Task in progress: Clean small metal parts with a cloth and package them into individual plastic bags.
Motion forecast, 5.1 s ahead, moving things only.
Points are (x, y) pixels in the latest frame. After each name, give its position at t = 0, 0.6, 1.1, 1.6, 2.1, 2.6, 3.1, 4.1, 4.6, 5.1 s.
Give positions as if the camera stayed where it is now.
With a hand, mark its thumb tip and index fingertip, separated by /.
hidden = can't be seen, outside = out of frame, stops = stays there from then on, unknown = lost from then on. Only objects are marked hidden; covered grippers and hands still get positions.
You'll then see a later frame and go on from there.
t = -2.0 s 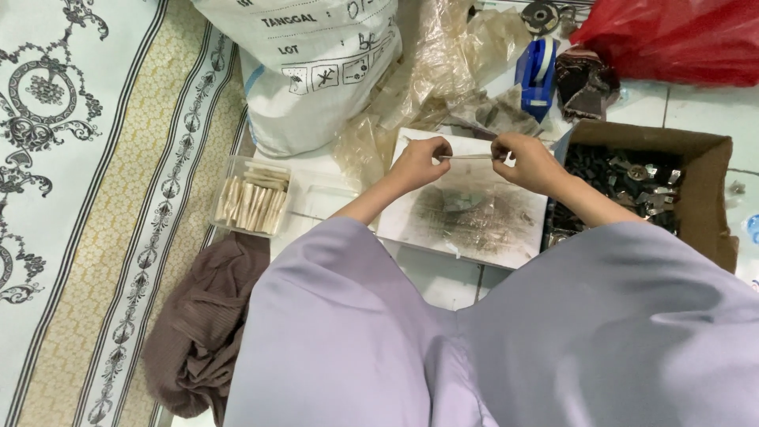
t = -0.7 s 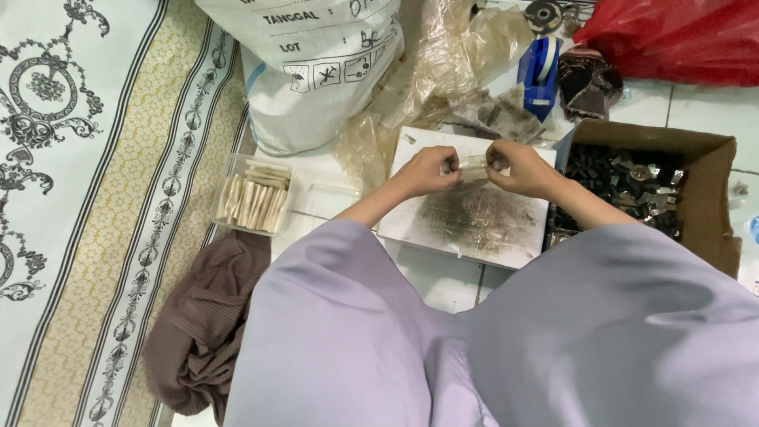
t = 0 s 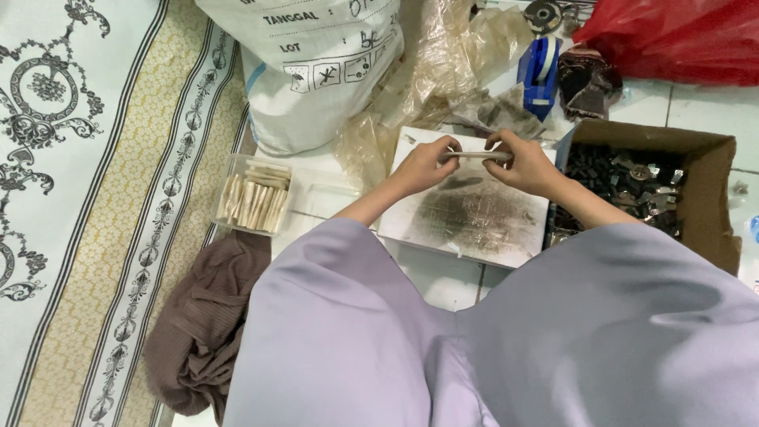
left hand: (455, 162)/(457, 151) (467, 154)/(474, 151) (480, 151)/(488, 155) (487, 158)/(494, 154) (482, 157)/(487, 148) (473, 148)/(478, 148) (478, 160)/(487, 149) (474, 145)/(476, 143) (472, 167)/(481, 153) (473, 158)/(480, 150)
right hand: (489, 165)/(488, 147) (488, 152)/(490, 145) (505, 150)/(504, 149) (522, 136)/(501, 116) (492, 158)/(492, 139) (503, 147)/(501, 156) (493, 161)/(491, 145) (499, 151)/(493, 159) (490, 160)/(489, 135) (492, 158)/(490, 146)

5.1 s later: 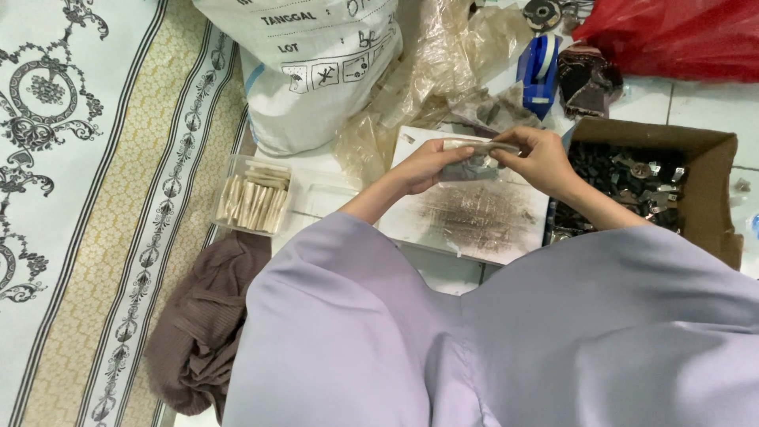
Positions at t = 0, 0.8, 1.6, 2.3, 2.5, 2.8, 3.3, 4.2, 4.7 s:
small rolled plastic packet: (479, 146) (480, 143) (481, 149) (482, 152) (482, 150) (481, 149) (480, 148) (481, 147) (482, 124)
left hand: (475, 152)/(482, 145) (481, 148)/(479, 144) (476, 146)/(476, 148) (476, 149)/(475, 151) (475, 147)/(475, 149) (475, 147)/(473, 148) (475, 146)/(473, 147) (475, 146)/(474, 146) (483, 125)/(478, 126)
right hand: (493, 153)/(492, 141) (495, 148)/(494, 146) (537, 101)/(546, 101) (544, 101)/(547, 104) (543, 107)/(550, 112) (536, 110)/(542, 118) (538, 116)/(538, 119) (527, 119)/(531, 115) (492, 132)/(493, 123)

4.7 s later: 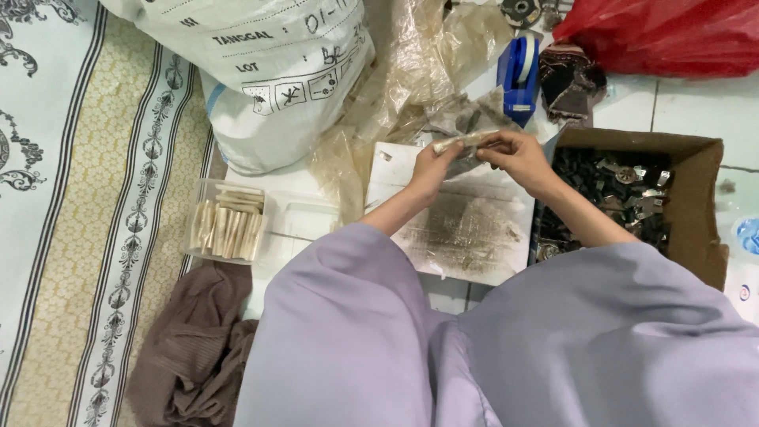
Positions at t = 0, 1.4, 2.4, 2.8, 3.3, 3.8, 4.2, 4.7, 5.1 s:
small rolled plastic packet: (465, 142) (471, 159) (392, 167) (304, 187) (285, 228) (305, 233) (313, 242) (325, 242) (324, 235)
left hand: (466, 143)/(461, 141) (471, 151)/(465, 148) (401, 167)/(395, 152) (322, 183)/(320, 178) (303, 236)/(296, 236) (320, 241)/(318, 244) (329, 250)/(325, 244) (343, 242)/(335, 245) (388, 181)/(382, 166)
right hand: (476, 152)/(477, 141) (469, 167)/(480, 131) (416, 166)/(415, 154) (344, 175)/(341, 167) (316, 209)/(311, 203) (326, 217)/(319, 214) (335, 220)/(332, 221) (340, 224)/(325, 214) (400, 158)/(392, 140)

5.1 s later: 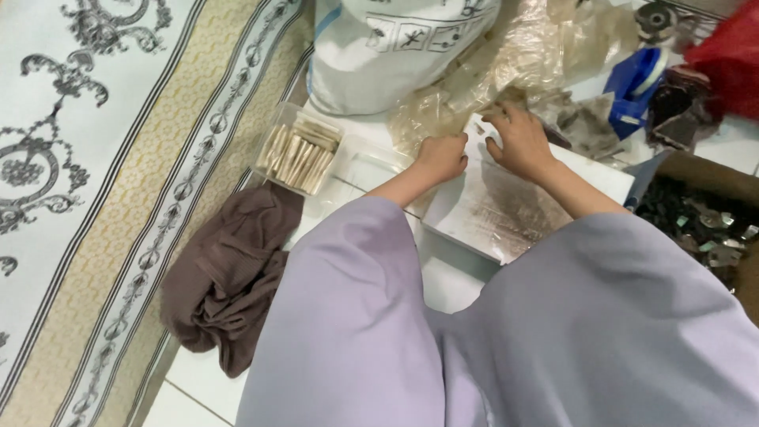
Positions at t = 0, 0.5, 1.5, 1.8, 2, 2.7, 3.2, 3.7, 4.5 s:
stained grey-purple cleaning cloth: (572, 122) (564, 109) (579, 147) (585, 191) (589, 210) (573, 211) (599, 175) (564, 187) (584, 198)
left hand: (464, 159)/(462, 143) (536, 132)/(542, 118) (573, 167)/(567, 157) (593, 181)/(596, 169) (602, 183)/(601, 178) (583, 170)/(584, 164) (559, 136)/(549, 149) (573, 157)/(557, 171) (602, 199)/(588, 184)
right hand: (489, 139)/(487, 118) (546, 125)/(547, 123) (589, 164)/(596, 159) (604, 181)/(603, 184) (607, 182)/(606, 201) (601, 184)/(600, 183) (641, 163)/(637, 150) (592, 177)/(595, 155) (610, 197)/(613, 194)

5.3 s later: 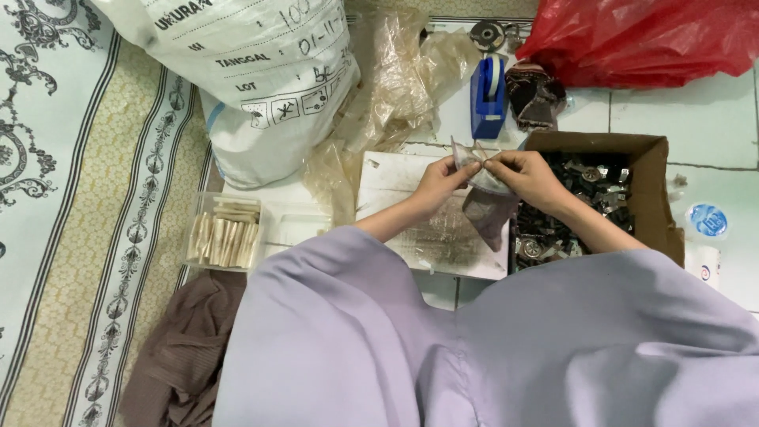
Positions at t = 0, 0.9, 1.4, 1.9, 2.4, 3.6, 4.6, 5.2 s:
stained grey-purple cleaning cloth: (486, 193) (466, 197) (470, 186) (467, 190) (458, 186) (470, 180) (469, 202) (472, 171)
left hand: (482, 165)/(478, 168) (471, 171)/(471, 167) (467, 167)/(478, 159) (470, 166)/(471, 162) (474, 178)/(465, 177) (490, 178)/(488, 169) (492, 177)/(487, 181) (461, 163)/(475, 152)
right hand: (488, 161)/(485, 175) (489, 183)/(480, 167) (500, 181)/(482, 159) (469, 206)/(467, 168) (462, 210)/(472, 183) (567, 128)/(503, 136) (512, 199)/(485, 163) (570, 132)/(521, 128)

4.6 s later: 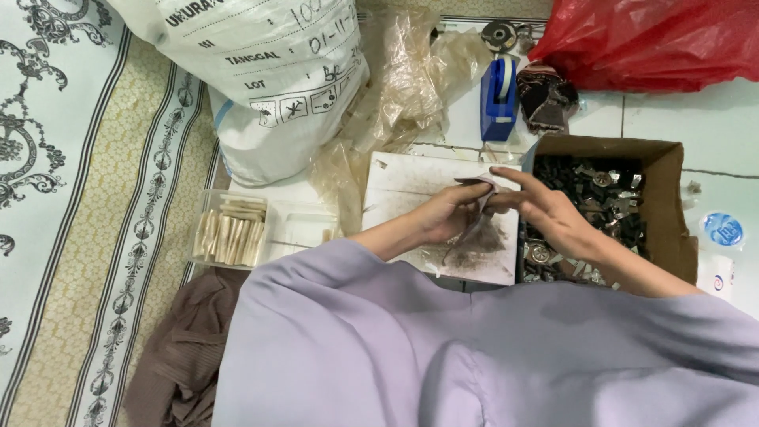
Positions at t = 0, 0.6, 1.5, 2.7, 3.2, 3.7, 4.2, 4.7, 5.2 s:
stained grey-purple cleaning cloth: (477, 208) (480, 176) (474, 185) (482, 181) (478, 194) (492, 172) (479, 207) (479, 194) (481, 187)
left hand: (501, 183)/(496, 187) (469, 167)/(484, 157) (487, 174)/(489, 169) (495, 179)/(495, 177) (493, 174)/(491, 175) (496, 185)/(500, 183) (500, 181)/(502, 185) (483, 169)/(486, 175) (470, 161)/(482, 162)
right hand: (521, 206)/(494, 168) (583, 139)/(532, 134) (543, 178)/(508, 145) (565, 158)/(502, 172) (515, 197)/(491, 181) (568, 164)/(517, 178) (540, 173)/(500, 182) (515, 181)/(488, 184) (546, 176)/(493, 184)

